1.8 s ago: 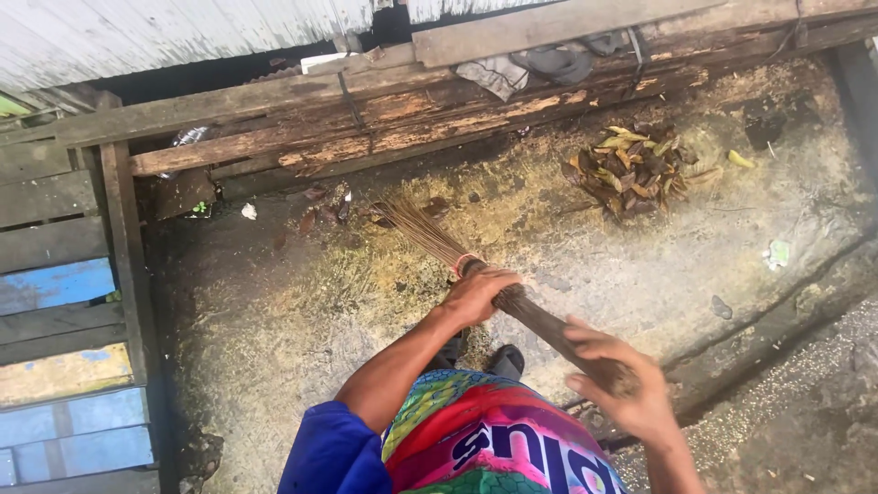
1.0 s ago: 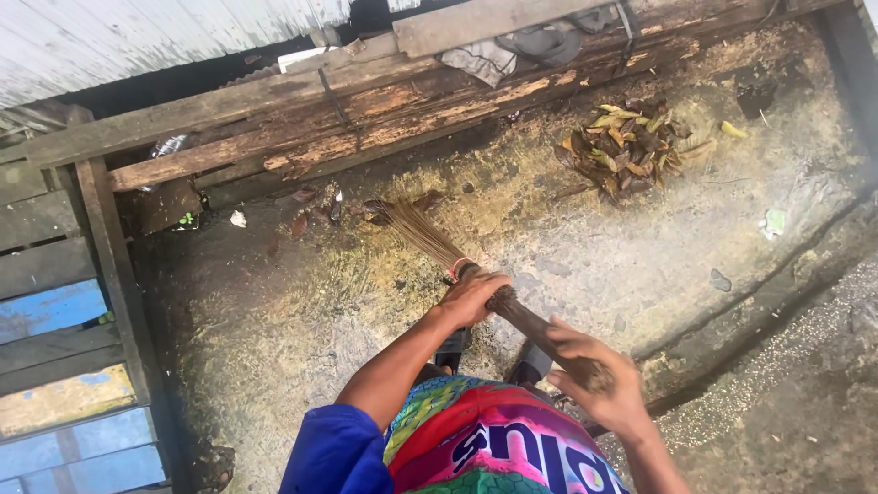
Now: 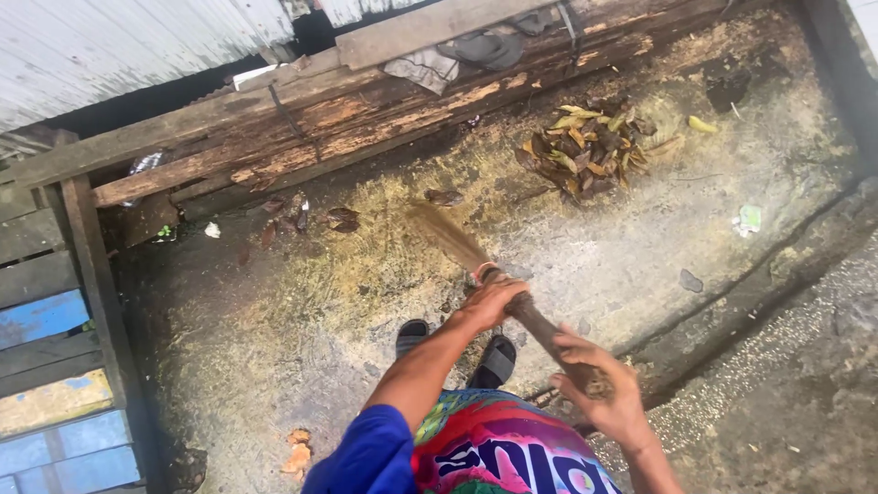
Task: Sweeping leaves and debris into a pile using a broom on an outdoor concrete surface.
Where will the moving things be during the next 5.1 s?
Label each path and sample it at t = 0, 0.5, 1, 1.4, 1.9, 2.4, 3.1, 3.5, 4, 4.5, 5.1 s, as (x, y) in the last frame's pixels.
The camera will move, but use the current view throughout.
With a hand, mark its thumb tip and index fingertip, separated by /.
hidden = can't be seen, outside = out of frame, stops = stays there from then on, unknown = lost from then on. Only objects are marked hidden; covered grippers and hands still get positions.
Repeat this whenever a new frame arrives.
stick broom: (508, 294) (547, 296) (646, 322) (587, 317) (588, 314) (385, 312) (376, 325) (337, 320) (364, 332) (399, 332) (396, 319)
curled dark brown leaf: (342, 218) (342, 218) (342, 218) (342, 218) (342, 218) (325, 221) (278, 231) (293, 228) (291, 237) (319, 226) (333, 215)
small flat dark leaf: hidden hidden hidden hidden hidden hidden (292, 241) (301, 240) (311, 240) stops
left hand: (506, 310)/(529, 300) (536, 313)/(564, 293) (613, 323)/(660, 327) (573, 329)/(601, 312) (557, 309)/(608, 303) (396, 321)/(414, 290) (386, 328)/(419, 311) (365, 329)/(382, 309) (394, 337)/(408, 325) (413, 333)/(442, 318) (414, 325)/(437, 315)
right hand: (553, 383)/(562, 356) (602, 416)/(615, 392) (692, 439)/(715, 422) (667, 448)/(685, 428) (649, 440)/(664, 420) (424, 417)/(417, 384) (385, 447)/(383, 424) (361, 411)/(354, 384) (383, 445)/(379, 413) (418, 437)/(419, 407) (410, 415)/(412, 386)

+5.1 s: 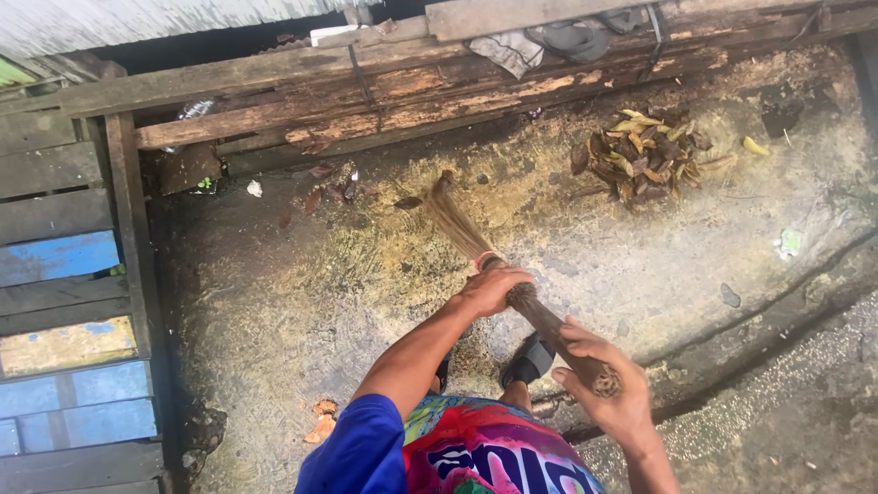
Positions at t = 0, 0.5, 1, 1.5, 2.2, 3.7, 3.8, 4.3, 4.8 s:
stick broom: (513, 290) (512, 278) (599, 286) (588, 279) (642, 283) (646, 278) (638, 275) (587, 253) (632, 249)
curled dark brown leaf: (443, 180) (461, 180) (499, 177) (590, 158) stops
left hand: (507, 302)/(535, 293) (494, 292)/(527, 275) (581, 305)/(603, 283) (564, 298)/(592, 288) (588, 298)/(634, 276) (586, 287)/(640, 269) (591, 285)/(636, 269) (571, 274)/(597, 266) (604, 270)/(636, 255)
right hand: (557, 381)/(568, 351) (569, 384)/(579, 351) (654, 394)/(671, 367) (651, 363)/(665, 336) (730, 403)/(746, 374) (738, 389)/(758, 355) (726, 387)/(748, 354) (638, 332)/(654, 305) (695, 349)/(717, 320)

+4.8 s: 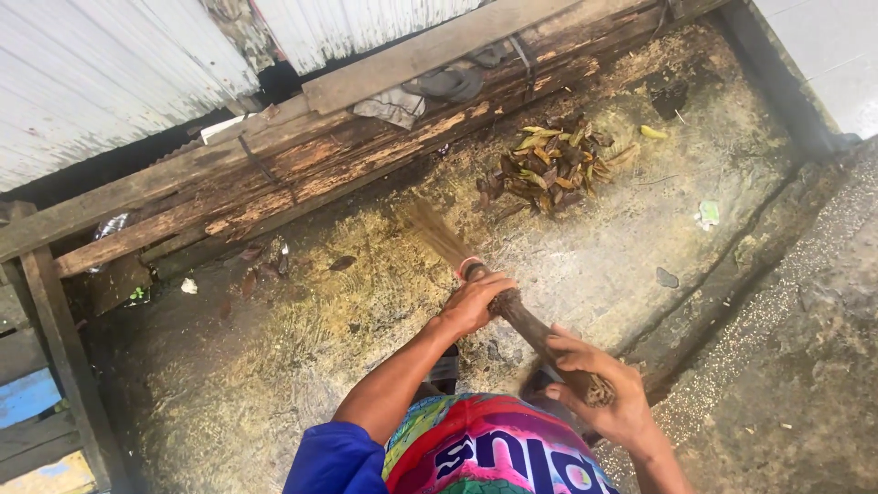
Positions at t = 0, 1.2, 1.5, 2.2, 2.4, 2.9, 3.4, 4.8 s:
stick broom: (499, 296) (694, 285) (792, 269) (696, 287) (732, 274) (715, 280) (714, 284) (390, 364)
pile of yellow and brown leaves: (550, 163) (550, 163) (625, 160) (604, 160) (604, 160) (604, 160) (591, 163) (547, 165)
left hand: (498, 311)/(520, 292) (665, 302)/(687, 286) (735, 282)/(776, 268) (665, 302)/(686, 288) (690, 291)/(720, 272) (683, 296)/(707, 269) (689, 294)/(717, 279) (403, 359)/(420, 328)
right hand: (549, 397)/(557, 368) (794, 354)/(806, 327) outside (802, 351)/(817, 326) (848, 349)/(866, 324) (863, 372)/outside (826, 380)/(846, 354) (449, 445)/(448, 428)

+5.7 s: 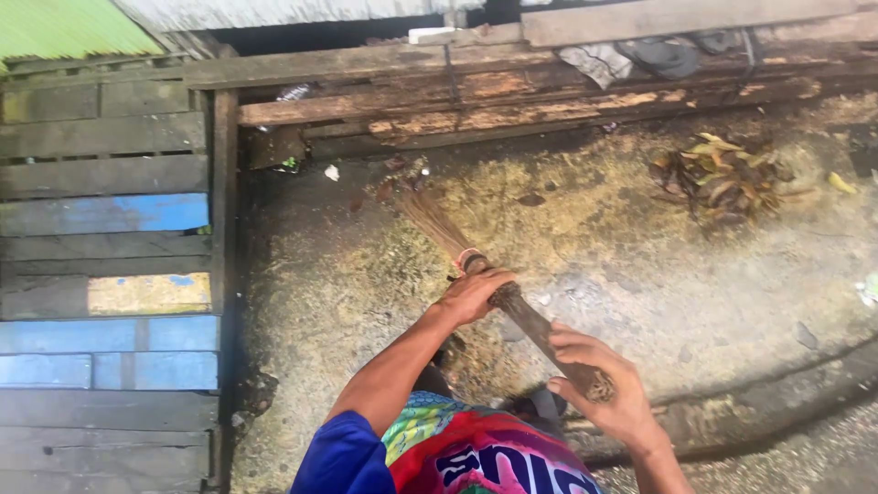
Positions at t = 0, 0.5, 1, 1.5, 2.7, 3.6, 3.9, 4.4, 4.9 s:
stick broom: (494, 285) (380, 220) (443, 243) (392, 241) (409, 255) (359, 252) (382, 252) (441, 251) (409, 244)
left hand: (495, 305)/(515, 275) (392, 247)/(409, 222) (429, 261)/(472, 257) (400, 268)/(422, 249) (414, 279)/(439, 260) (370, 276)/(389, 252) (391, 271)/(412, 256) (442, 269)/(475, 255) (422, 268)/(442, 258)
right hand: (550, 388)/(555, 357) (387, 270)/(393, 250) (449, 337)/(459, 306) (408, 306)/(413, 277) (420, 327)/(426, 298) (383, 306)/(383, 279) (390, 302)/(399, 280) (449, 328)/(458, 301) (407, 312)/(416, 293)

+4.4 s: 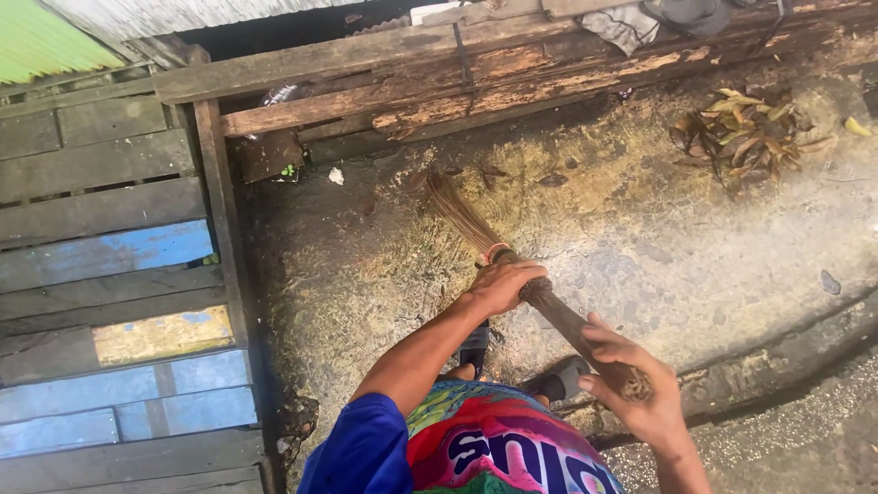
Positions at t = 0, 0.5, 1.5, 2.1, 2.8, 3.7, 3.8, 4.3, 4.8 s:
stick broom: (527, 281) (487, 276) (521, 366) (489, 358) (391, 307) (393, 310) (383, 313) (360, 307) (393, 310)
left hand: (511, 289)/(546, 270) (488, 289)/(510, 278) (488, 352)/(538, 337) (477, 350)/(517, 336) (396, 314)/(426, 302) (391, 306)/(436, 298) (387, 310)/(429, 300) (378, 317)/(400, 300) (392, 301)/(436, 300)
right hand: (582, 385)/(592, 358) (522, 367)/(533, 347) outside/(562, 492) outside/(502, 476) (392, 410)/(396, 383) (388, 426)/(397, 397) (375, 438)/(387, 407) (354, 393)/(358, 366) (376, 431)/(389, 404)

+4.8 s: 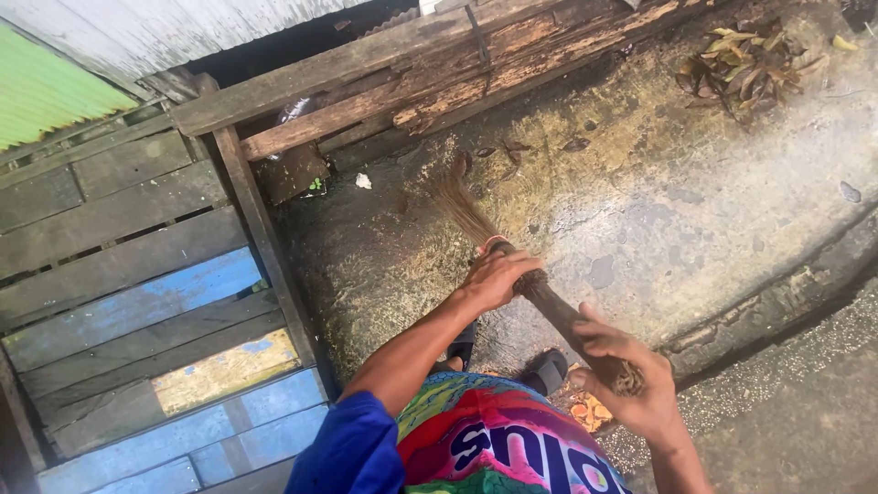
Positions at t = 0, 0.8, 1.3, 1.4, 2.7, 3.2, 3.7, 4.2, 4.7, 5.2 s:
stick broom: (523, 276) (519, 276) (484, 289) (498, 281) (573, 275) (670, 280) (763, 271) (789, 227) (803, 196) outside
left hand: (496, 276)/(542, 265) (495, 280)/(540, 267) (477, 300)/(497, 295) (483, 289)/(516, 277) (548, 281)/(583, 264) (634, 287)/(661, 262) (699, 278)/(742, 262) (737, 246)/(770, 223) (763, 234)/(784, 206) (814, 197)/(842, 166)
right hand: (571, 381)/(584, 350) (582, 365)/(591, 340) (538, 362)/(545, 337) (545, 354)/(553, 330) (636, 362)/(651, 339) (789, 364)/(809, 339) outside outside outside outside

